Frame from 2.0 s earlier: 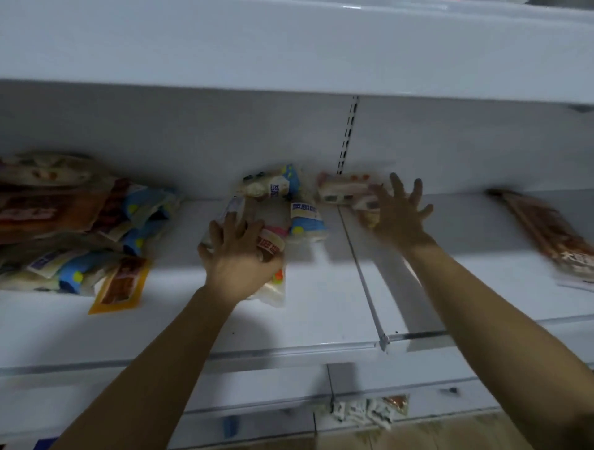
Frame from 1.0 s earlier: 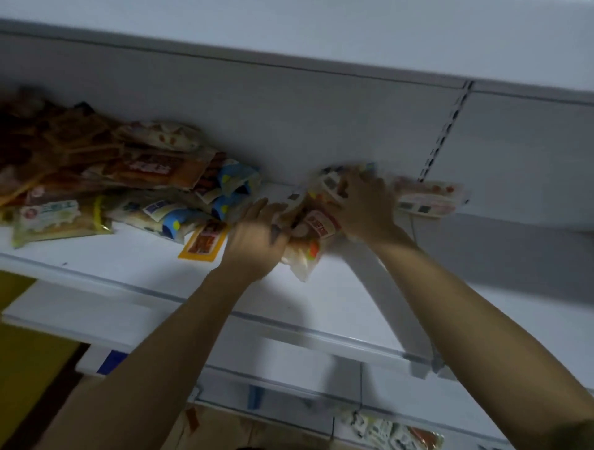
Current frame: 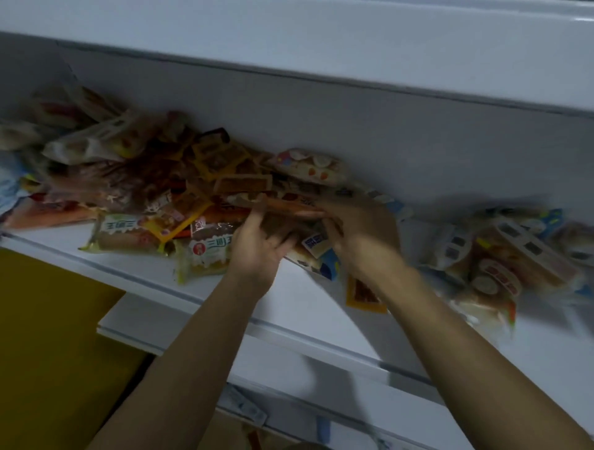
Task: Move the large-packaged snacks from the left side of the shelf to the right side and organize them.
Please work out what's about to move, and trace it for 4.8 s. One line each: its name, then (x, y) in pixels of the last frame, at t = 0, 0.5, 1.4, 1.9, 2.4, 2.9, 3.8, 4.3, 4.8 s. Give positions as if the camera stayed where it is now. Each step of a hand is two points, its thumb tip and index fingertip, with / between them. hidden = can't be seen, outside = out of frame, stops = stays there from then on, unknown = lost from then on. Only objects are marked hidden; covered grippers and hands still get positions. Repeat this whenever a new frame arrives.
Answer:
orange duck-flavor snack pack: (278, 206) (259, 205) (235, 278) (230, 263) (247, 255) (276, 304) (103, 316) (76, 300) (76, 289)
orange duck-flavor snack pack: hidden hidden (239, 204) (244, 194) (324, 216) (246, 233) (54, 255) (43, 240) (51, 228)
left hand: (268, 201)/(277, 202) (233, 198)/(249, 195) (217, 265)/(221, 251) (214, 258)/(214, 239) (231, 244)/(227, 230) (255, 240)/(244, 224) (26, 246)/(34, 235) (21, 230)/(17, 216) (26, 215)/(26, 200)
right hand: (330, 215)/(314, 207) (304, 187)/(299, 183) (269, 219)/(258, 187) (272, 204)/(270, 177) (343, 227)/(345, 205) (260, 268)/(263, 246) (136, 207)/(121, 185) (129, 185)/(114, 143) (122, 174)/(118, 149)

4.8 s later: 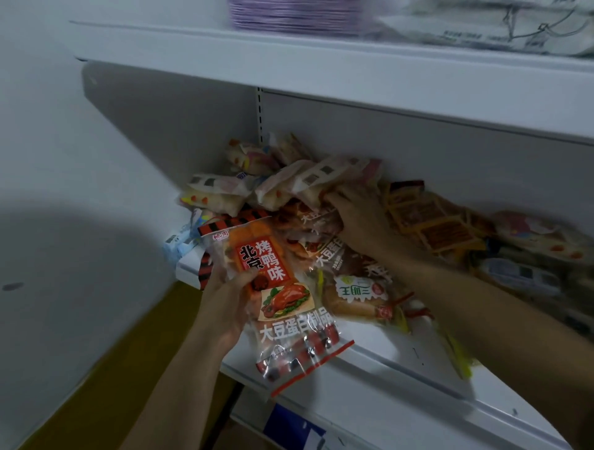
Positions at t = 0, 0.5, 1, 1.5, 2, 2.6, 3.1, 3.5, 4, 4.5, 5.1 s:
orange duck-flavor snack pack: (297, 355) (298, 346) (288, 333) (291, 329) (297, 339) (340, 400) hidden hidden hidden hidden hidden
orange duck-flavor snack pack: (274, 283) (277, 275) (278, 265) (281, 261) (281, 268) (288, 316) hidden hidden hidden hidden hidden
pair of orange duck-flavor snack packs: (306, 218) (309, 220) (353, 213) (423, 194) (487, 197) (391, 234) (448, 313) (542, 335) outside outside hidden
pink and white bread packet: (332, 178) (329, 174) (360, 170) (393, 152) (393, 167) stops
left hand: (259, 269)/(246, 249) (264, 262)/(258, 241) (266, 250)/(261, 231) (267, 247)/(270, 241) (272, 259)/(265, 245) (279, 308)/(250, 286) (383, 346)/(400, 287) (573, 349)/(526, 316) outside outside outside
right hand: (328, 225)/(327, 199) (341, 225)/(317, 198) (405, 212)/(387, 185) (470, 194)/(474, 167) (587, 237)/(560, 195) (489, 284)/(466, 257) (497, 356)/(521, 319) (592, 432)/outside outside unknown

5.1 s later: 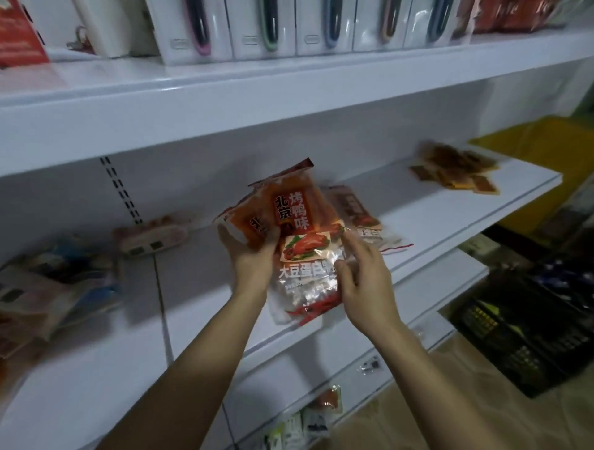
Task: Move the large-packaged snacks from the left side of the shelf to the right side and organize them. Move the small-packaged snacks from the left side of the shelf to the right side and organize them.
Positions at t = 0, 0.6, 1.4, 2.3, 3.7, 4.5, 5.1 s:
pair of orange duck-flavor snack packs: (299, 234) (340, 215) hidden hidden hidden hidden hidden
left hand: (280, 223)/(225, 219) (284, 214)/(251, 214) outside unknown
right hand: (341, 260)/(344, 231) (382, 216)/(375, 208) outside unknown

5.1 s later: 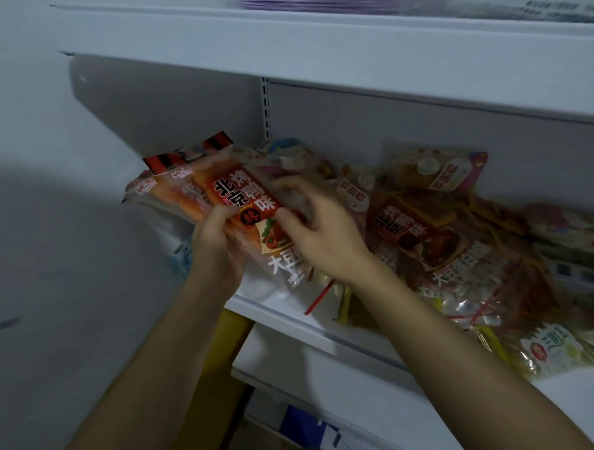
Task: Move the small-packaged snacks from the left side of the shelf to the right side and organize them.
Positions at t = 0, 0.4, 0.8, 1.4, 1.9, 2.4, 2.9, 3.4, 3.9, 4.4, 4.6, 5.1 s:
orange duck-flavor snack pack: (252, 212) (294, 222) (331, 254) (332, 252) (311, 168) (307, 162) hidden hidden hidden hidden hidden hidden
orange duck-flavor snack pack: (432, 241) (396, 230) (401, 240) (420, 166) (353, 227) (359, 227) (313, 194) hidden hidden hidden hidden hidden
orange duck-flavor snack pack: hidden hidden hidden (431, 242) (422, 224) (415, 208) (363, 218) (363, 232) (365, 232) (367, 232) (368, 233) (347, 211)
orange duck-flavor snack pack: hidden hidden hidden hidden hidden hidden (450, 239) (418, 227) (431, 234) (445, 242) (465, 231) (416, 228)
left hand: (241, 209)/(243, 196) (274, 210)/(269, 194) (316, 240)/(317, 223) (320, 239)/(322, 225) (345, 231)/(325, 215) (338, 226)/(314, 205) (335, 196)/(320, 199) (353, 213)/(324, 207) unknown
right hand: (277, 208)/(274, 182) (375, 253)/(398, 203) (377, 251)/(384, 225) (445, 180)/(428, 157) (389, 225)/(366, 206) (429, 210)/(419, 198) (356, 217)/(350, 205) (396, 232)/(413, 209) unknown

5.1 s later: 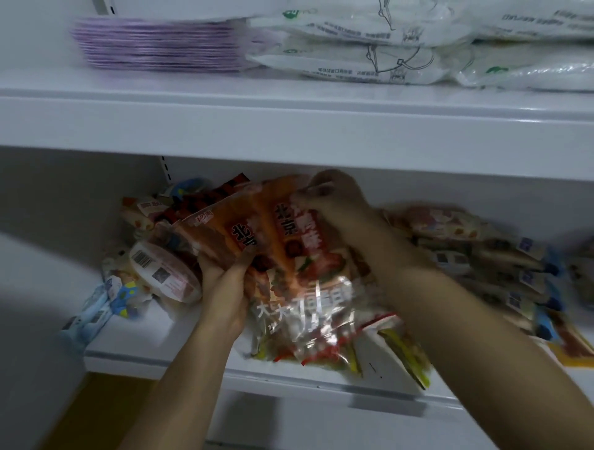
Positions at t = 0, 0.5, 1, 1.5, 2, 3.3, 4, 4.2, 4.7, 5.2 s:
orange duck-flavor snack pack: (308, 251) (272, 267) (275, 266) (280, 266) (253, 256) hidden hidden hidden hidden hidden
orange duck-flavor snack pack: hidden (344, 268) (340, 259) (388, 223) (312, 246) outside outside outside outside outside
left hand: (254, 247)/(230, 233) (259, 255)/(242, 241) (265, 255)/(241, 236) (267, 254)/(242, 237) (269, 252)/(265, 245) outside outside outside outside outside
right hand: (293, 203)/(307, 194) (318, 221)/(319, 224) (320, 266)/(339, 222) (373, 198)/(390, 185) (309, 224)/(321, 203) outside outside outside outside outside

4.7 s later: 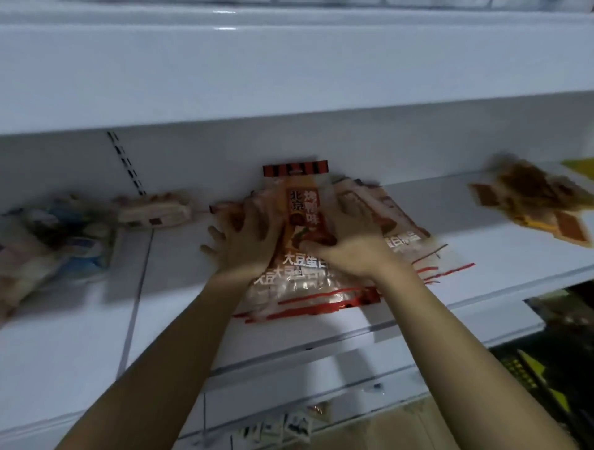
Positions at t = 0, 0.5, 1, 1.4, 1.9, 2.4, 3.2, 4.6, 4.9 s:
orange duck-flavor snack pack: (303, 227) (347, 224) (265, 242) hidden hidden hidden hidden hidden hidden
left hand: (280, 216)/(253, 202) (252, 219)/(234, 200) outside outside outside outside outside outside outside
right hand: (297, 242)/(312, 206) (318, 226)/(322, 203) (81, 305)/(77, 280) outside outside outside outside outside outside

